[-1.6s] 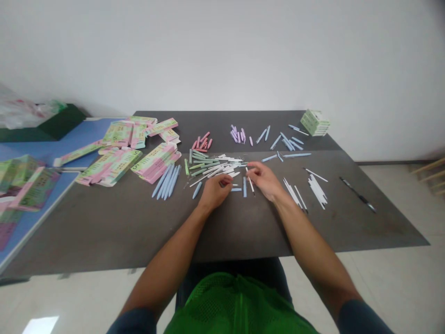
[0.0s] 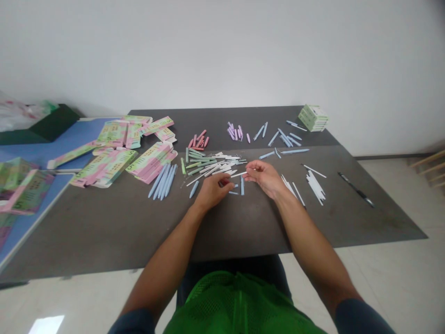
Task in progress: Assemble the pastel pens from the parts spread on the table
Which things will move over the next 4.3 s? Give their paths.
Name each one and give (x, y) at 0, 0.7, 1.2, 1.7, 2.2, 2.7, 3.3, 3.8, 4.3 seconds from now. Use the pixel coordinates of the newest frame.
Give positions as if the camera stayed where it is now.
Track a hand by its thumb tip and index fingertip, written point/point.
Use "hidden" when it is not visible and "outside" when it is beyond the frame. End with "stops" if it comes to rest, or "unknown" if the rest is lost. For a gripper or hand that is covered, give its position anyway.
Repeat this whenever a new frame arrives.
left hand: (232, 184)/(231, 179) (230, 182)/(230, 178) (229, 183)/(231, 181) (231, 178)/(231, 181) (227, 174)/(227, 173) (229, 176)/(229, 175) (230, 177)/(231, 176) (232, 179)/(228, 177) (230, 188)/(232, 187)
right hand: (245, 169)/(248, 168) (247, 176)/(242, 177) (248, 180)/(248, 182) (234, 183)/(233, 180) (236, 181)/(229, 174) (237, 183)/(228, 179) (237, 183)/(228, 178) (233, 182)/(228, 181) (241, 176)/(237, 176)

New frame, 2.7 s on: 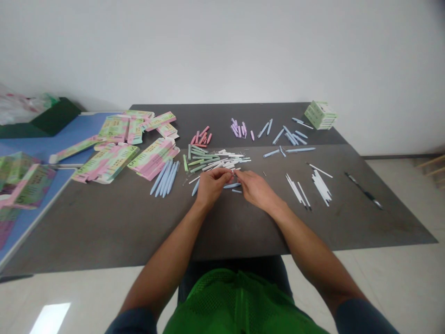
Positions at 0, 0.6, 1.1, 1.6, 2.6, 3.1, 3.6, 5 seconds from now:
light blue pen tip section: (232, 186) (232, 186) (232, 186) (237, 185) (233, 174) stops
left hand: (233, 174)/(234, 173) (234, 176)/(235, 175) (236, 178)/(232, 176) (233, 187)/(236, 186) (228, 177)/(231, 176) stops

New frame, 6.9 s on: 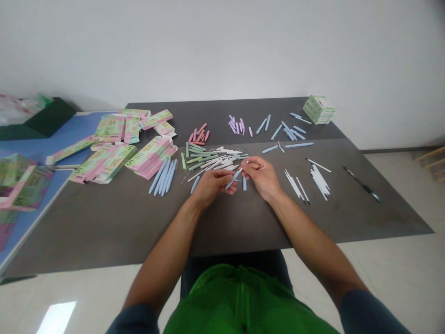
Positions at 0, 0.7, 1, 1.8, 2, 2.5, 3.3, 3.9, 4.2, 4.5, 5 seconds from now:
white pen refill: (243, 166) (234, 172) (232, 177) (233, 188) stops
light blue pen tip section: (234, 179) (228, 179) (224, 181) (224, 189) hidden hidden hidden (222, 188) stops
light blue pen barrel: (245, 184) (245, 184) (244, 180) (247, 172) (252, 176) (248, 178) (242, 165) (233, 171) (231, 171) (239, 165) (248, 158)
small blue pen plunger: (235, 180) (235, 180) (235, 180) (235, 180) (235, 180) (235, 180) (228, 174) (222, 169) (223, 169) hidden hidden
left hand: (237, 178)/(238, 176) (227, 181)/(232, 178) (223, 183)/(229, 183) (227, 191)/(232, 191) (227, 186)/(230, 187) (234, 180)/(236, 183) (232, 177)/(234, 182) (221, 168)/(225, 168) (221, 169)/(226, 165) (220, 171)/(226, 159) (229, 191)/(231, 187)
right hand: (241, 165)/(242, 164) (243, 164)/(240, 167) (246, 172)/(246, 170) (249, 175)/(246, 167) (252, 173)/(247, 165) (252, 171)/(250, 164) (250, 169)/(246, 167) (243, 174)/(240, 171) (238, 177)/(232, 172) (238, 173)/(236, 170) (246, 163)/(245, 161)

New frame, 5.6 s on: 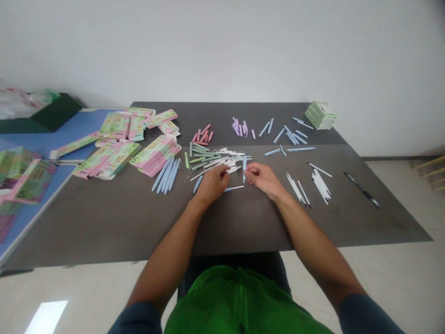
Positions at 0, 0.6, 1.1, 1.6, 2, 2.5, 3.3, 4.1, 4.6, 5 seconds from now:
light blue pen barrel: (245, 168) (238, 172) (240, 174) (244, 169) (251, 177) stops
small blue pen plunger: (284, 151) (284, 151) (284, 151) (284, 151) (284, 151) (284, 151) (282, 150) (236, 167) stops
left hand: (228, 175)/(232, 170) (232, 176)/(232, 174) (238, 182)/(238, 179) (238, 179)/(236, 175) (236, 177)/(234, 172) (236, 176)/(232, 174) (232, 171)/(228, 172) (227, 165)/(223, 164) stops
right hand: (242, 173)/(243, 173) (244, 167)/(244, 166) (247, 164)/(246, 161) (248, 163)/(248, 161) (255, 169)/(252, 168) (256, 170)/(254, 170) (283, 155)/(283, 154) (240, 171)/(239, 173) (239, 171)/(236, 173) (239, 171)/(236, 171)

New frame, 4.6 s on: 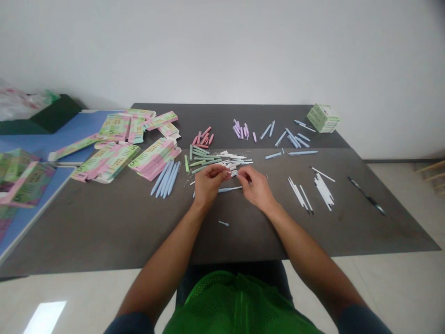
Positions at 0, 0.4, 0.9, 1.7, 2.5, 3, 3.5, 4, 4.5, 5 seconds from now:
small blue pen plunger: (234, 173) (235, 173) (236, 172) (236, 172) (236, 173) (255, 169) (267, 170) stops
tiny blue pen clicker cap: (283, 151) (283, 151) (283, 151) (283, 151) (283, 151) (283, 151) (283, 151) (281, 149) (260, 149) (233, 170)
right hand: (240, 176)/(238, 178) (240, 176)/(237, 176) (239, 177)/(236, 177) (238, 175)/(238, 172) (239, 175)/(238, 174) (255, 171)/(250, 169) (268, 165)/(268, 164) (282, 152)/(283, 152) (264, 153)/(263, 154) (238, 173)/(238, 173)

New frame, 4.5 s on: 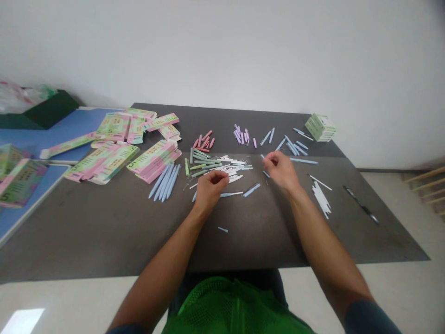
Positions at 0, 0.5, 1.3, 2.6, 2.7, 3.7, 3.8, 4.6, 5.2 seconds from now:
light blue pen barrel: (252, 190) (252, 190) (252, 190) (252, 190) (252, 190) (251, 187) (251, 181) (239, 183) (243, 183)
tiny blue pen clicker cap: (263, 157) (239, 178) (239, 177) (238, 181) (239, 181) hidden hidden hidden hidden
right hand: (265, 160)/(264, 161) (240, 180)/(239, 179) (241, 180)/(239, 178) (237, 183)/(237, 184) (237, 183)/(237, 184) (250, 188)/(248, 187) (249, 183)/(246, 182) (241, 185)/(235, 181) (239, 184)/(236, 182)

